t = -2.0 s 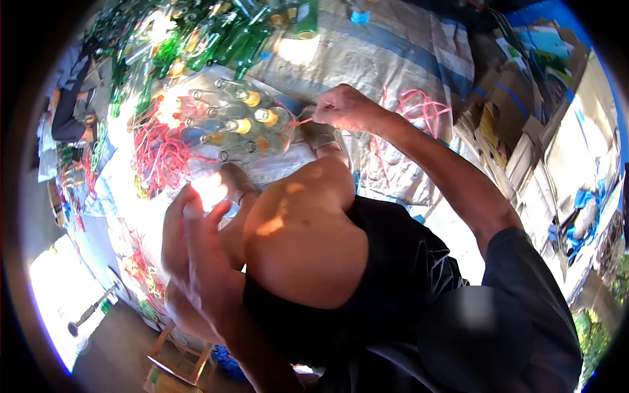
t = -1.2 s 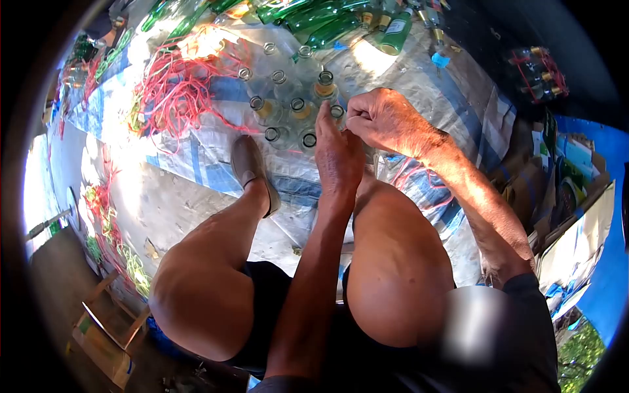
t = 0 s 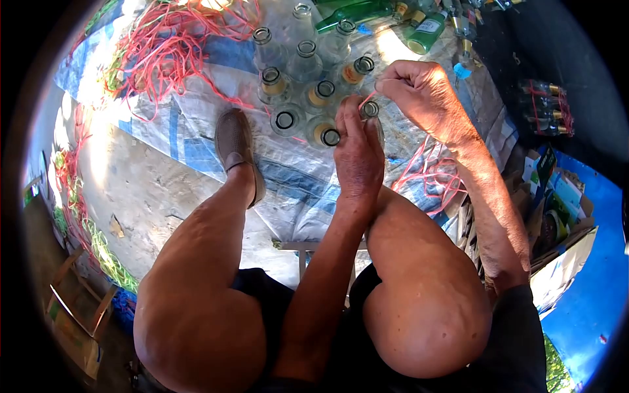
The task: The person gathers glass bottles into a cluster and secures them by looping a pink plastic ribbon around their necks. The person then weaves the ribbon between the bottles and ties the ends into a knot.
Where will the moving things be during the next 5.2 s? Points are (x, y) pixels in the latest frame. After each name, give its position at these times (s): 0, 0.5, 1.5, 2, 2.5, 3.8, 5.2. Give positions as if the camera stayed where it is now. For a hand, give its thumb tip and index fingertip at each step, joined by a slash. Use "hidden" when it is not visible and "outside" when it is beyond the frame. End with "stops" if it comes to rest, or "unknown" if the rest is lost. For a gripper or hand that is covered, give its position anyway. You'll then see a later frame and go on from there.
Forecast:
pink plastic ribbon: (367, 99) (380, 99) (372, 122) (382, 132) (380, 131) (434, 146) (258, 86)
left hand: (373, 120)/(359, 96) (371, 120)/(361, 100) (371, 125)/(351, 99) (373, 151)/(373, 125) (375, 157)/(388, 137) (357, 157)/(367, 155) (291, 142)/(316, 151)
right hand: (383, 85)/(386, 93) (392, 96)/(395, 104) (386, 135)/(386, 129) (388, 148)/(392, 141) (388, 163)/(393, 158) (522, 140)/(523, 149) (246, 29)/(263, 16)

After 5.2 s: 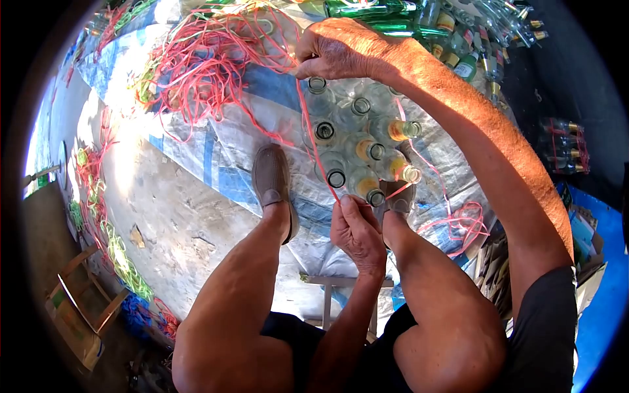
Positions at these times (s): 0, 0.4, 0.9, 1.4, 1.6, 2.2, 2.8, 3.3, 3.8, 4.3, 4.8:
pink plastic ribbon: (313, 140) (314, 137) (313, 123) (312, 117) (311, 114) (311, 118) (313, 109) stops
left hand: (341, 198)/(363, 208) (340, 192)/(361, 204) (341, 189)/(360, 202) (342, 188)/(360, 201) (341, 188)/(359, 200) (412, 200)/(391, 175) (411, 178)/(398, 158) (410, 179)/(403, 160) stops
right hand: (301, 75)/(318, 63) (323, 63)/(334, 57) (366, 53)/(376, 58) (404, 77)/(400, 83) (411, 95)/(408, 99) (436, 144)/(432, 144) (426, 166)/(426, 162) (423, 177)/(425, 168) (424, 188)/(426, 171) (421, 197)/(422, 190) (421, 205)/(425, 204)

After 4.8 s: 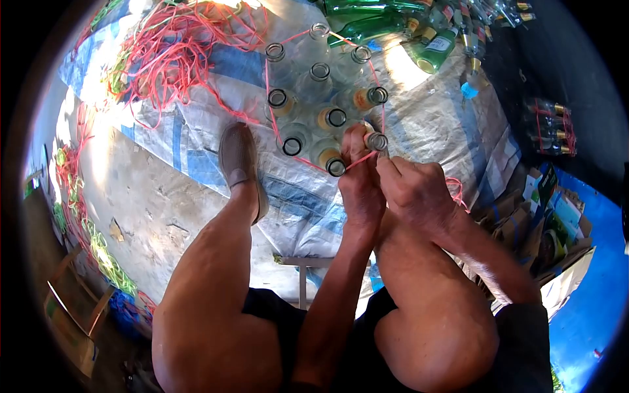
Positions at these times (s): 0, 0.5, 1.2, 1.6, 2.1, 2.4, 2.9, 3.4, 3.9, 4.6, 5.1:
pink plastic ribbon: (268, 81) (266, 82) (266, 82) (268, 82) (267, 82) (268, 82) (267, 79) (384, 150) (374, 152) (366, 157) (358, 172)
left hand: (375, 154)/(365, 130) (383, 161)/(370, 145) (370, 157)/(356, 131) (371, 159)/(355, 131) (366, 155)/(362, 134) (372, 153)/(362, 133) (378, 163)/(363, 137) (388, 168)/(394, 168) (377, 169)/(381, 169) (368, 170)/(371, 177) (354, 177)/(350, 177)
right hand: (388, 177)/(391, 176) (371, 165)/(369, 162) (361, 131)/(368, 126) (365, 128)/(376, 123) (388, 131)/(398, 136) (390, 156)/(392, 152) (389, 175)/(392, 172) (380, 197)/(374, 194) (406, 214)/(404, 215) (420, 251)/(424, 240) (381, 177)/(371, 171)

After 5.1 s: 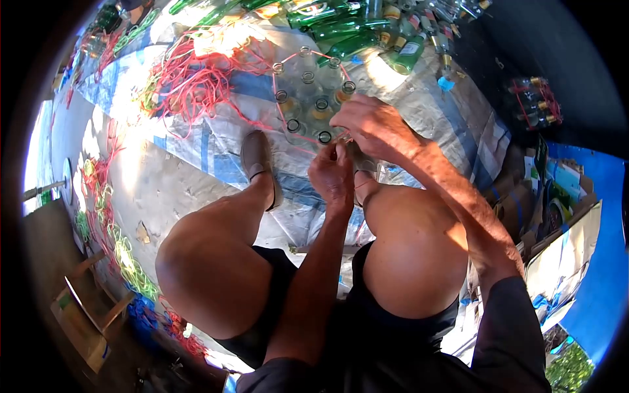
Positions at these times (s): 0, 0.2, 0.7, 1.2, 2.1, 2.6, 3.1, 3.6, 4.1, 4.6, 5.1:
pink plastic ribbon: (342, 140) (335, 140) (332, 144) (335, 141) (332, 131) (332, 125) (335, 122) (333, 119) (330, 122) (333, 127) (335, 130)
left hand: (338, 142)/(338, 146) (335, 140)/(333, 151) (332, 145)/(332, 150) (330, 145)/(335, 154) (332, 143)/(342, 143) (334, 142)/(346, 146) (337, 141)/(349, 144) (339, 140)/(351, 141) stops
right hand: (352, 131)/(342, 125) (341, 135)/(337, 131) (340, 139)/(339, 133) (336, 126)/(331, 125) (334, 119)/(335, 117) (343, 108)/(333, 100) (348, 112)/(327, 97) (341, 108)/(319, 95) (330, 109)/(306, 96) (327, 109)/(304, 99) (322, 106)/(307, 99)

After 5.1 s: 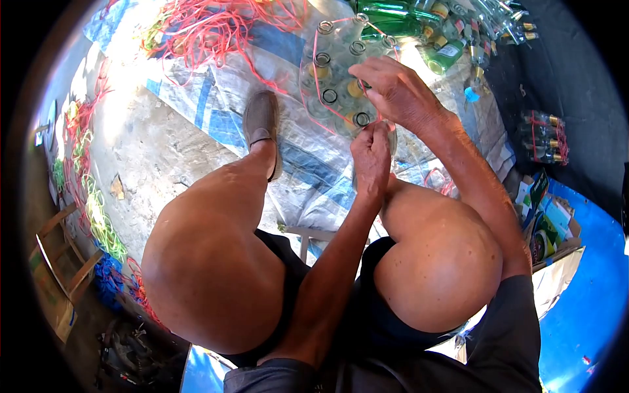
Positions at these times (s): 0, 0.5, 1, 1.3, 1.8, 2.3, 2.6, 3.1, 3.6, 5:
pink plastic ribbon: (377, 116) (372, 116) (371, 114) (372, 110) (376, 112) (383, 117) (373, 117) (369, 112) (369, 113) (340, 116)
left hand: (381, 125)/(391, 130) (374, 128)/(385, 131) (372, 135)/(378, 131) (370, 135)/(372, 133) (372, 138)/(367, 143) (374, 120)/(365, 120) (361, 103)/(354, 102) (348, 113)/(342, 111) (350, 122)/(346, 117) (342, 117)/(336, 119)
right hand: (372, 86)/(359, 73) (368, 91)/(356, 77) (380, 112)/(363, 76) (385, 117)/(365, 76) (387, 119)/(368, 79) (386, 118)/(368, 81) (383, 116)/(368, 81) (375, 121)/(366, 82) (372, 120)/(366, 81) (364, 109)/(344, 113)

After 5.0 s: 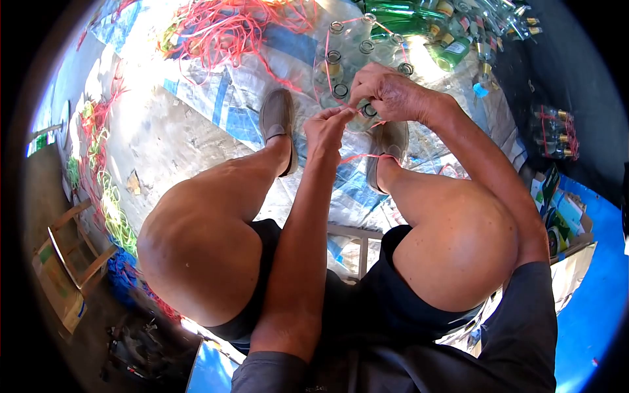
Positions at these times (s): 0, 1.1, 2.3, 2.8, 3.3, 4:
pink plastic ribbon: (352, 108) (355, 107) (371, 93) (369, 93) (367, 95) (361, 96)
left hand: (354, 109)/(348, 112) (354, 99)/(356, 113) (356, 104)/(362, 110) (356, 104)/(363, 104) (354, 105)/(361, 105) (344, 105)/(340, 103)
right hand: (374, 101)/(355, 105) (371, 96)/(367, 94) (389, 72)/(389, 68) (381, 65)/(384, 63) (377, 68)/(375, 64) (401, 104)/(401, 93)

